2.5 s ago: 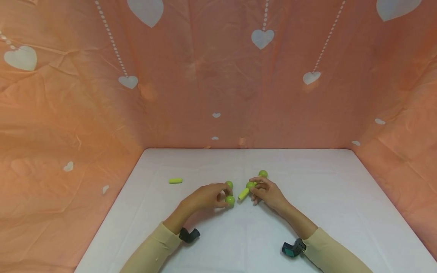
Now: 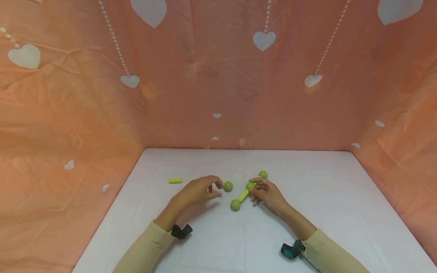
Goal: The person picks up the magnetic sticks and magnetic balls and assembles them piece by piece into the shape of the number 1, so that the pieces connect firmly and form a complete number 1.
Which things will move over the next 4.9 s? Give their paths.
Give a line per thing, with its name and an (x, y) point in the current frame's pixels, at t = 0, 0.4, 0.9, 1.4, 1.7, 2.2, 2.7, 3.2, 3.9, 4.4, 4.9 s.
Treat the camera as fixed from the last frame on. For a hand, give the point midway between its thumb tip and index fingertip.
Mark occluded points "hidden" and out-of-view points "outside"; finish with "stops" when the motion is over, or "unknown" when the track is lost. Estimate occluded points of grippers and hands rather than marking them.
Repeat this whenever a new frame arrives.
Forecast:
lime magnetic stick: (175, 180) (175, 180) (175, 180) (175, 180) (175, 180) (176, 180) (177, 180) (178, 181) (180, 181) (188, 185) (196, 189)
left hand: (218, 192) (203, 187) (189, 183) (180, 180) (178, 179) (173, 180) (173, 182) (175, 182) (178, 183) (186, 187) (193, 191)

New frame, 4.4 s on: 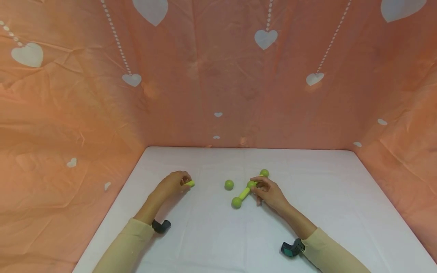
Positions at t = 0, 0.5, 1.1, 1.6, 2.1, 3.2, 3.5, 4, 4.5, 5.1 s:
lime magnetic stick: (189, 184) (196, 187) (208, 195) (216, 202) (223, 208) (231, 211) stops
left hand: (187, 186) (194, 190) (207, 197) (215, 204) (221, 211) (229, 214) (229, 214) (229, 210) (224, 196) (225, 187)

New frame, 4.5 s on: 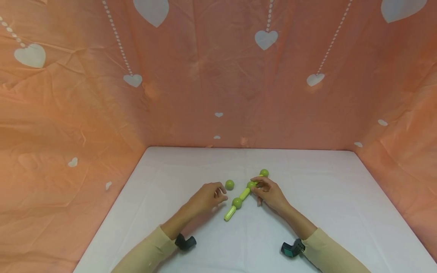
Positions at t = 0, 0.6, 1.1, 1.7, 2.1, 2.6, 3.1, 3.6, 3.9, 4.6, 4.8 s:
green magnetic ball: (229, 185) (229, 185) (229, 185) (230, 185) (229, 185) (228, 186) (224, 188) (220, 193) (218, 197) (216, 207) (215, 210)
left hand: (224, 197) (225, 188) (228, 185) (229, 185) (228, 186) (227, 187) (223, 190) (218, 194) (216, 199) (213, 209) (213, 212)
right hand: (248, 186) (248, 186) (249, 186) (248, 186) (249, 186) (249, 186) (249, 186) (249, 187) (244, 188) (233, 203) (231, 205)

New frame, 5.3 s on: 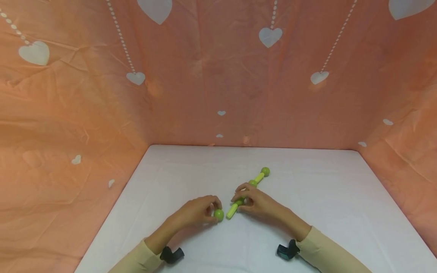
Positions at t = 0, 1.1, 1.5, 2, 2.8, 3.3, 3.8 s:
green magnetic ball: (218, 215) (222, 220) (222, 220) (223, 221) (225, 222) (229, 224) (236, 224)
left hand: (217, 216) (219, 222) (219, 222) (219, 222) (222, 223) (226, 225) (233, 225)
right hand: (233, 206) (232, 207) (233, 205) (236, 203) (240, 203) stops

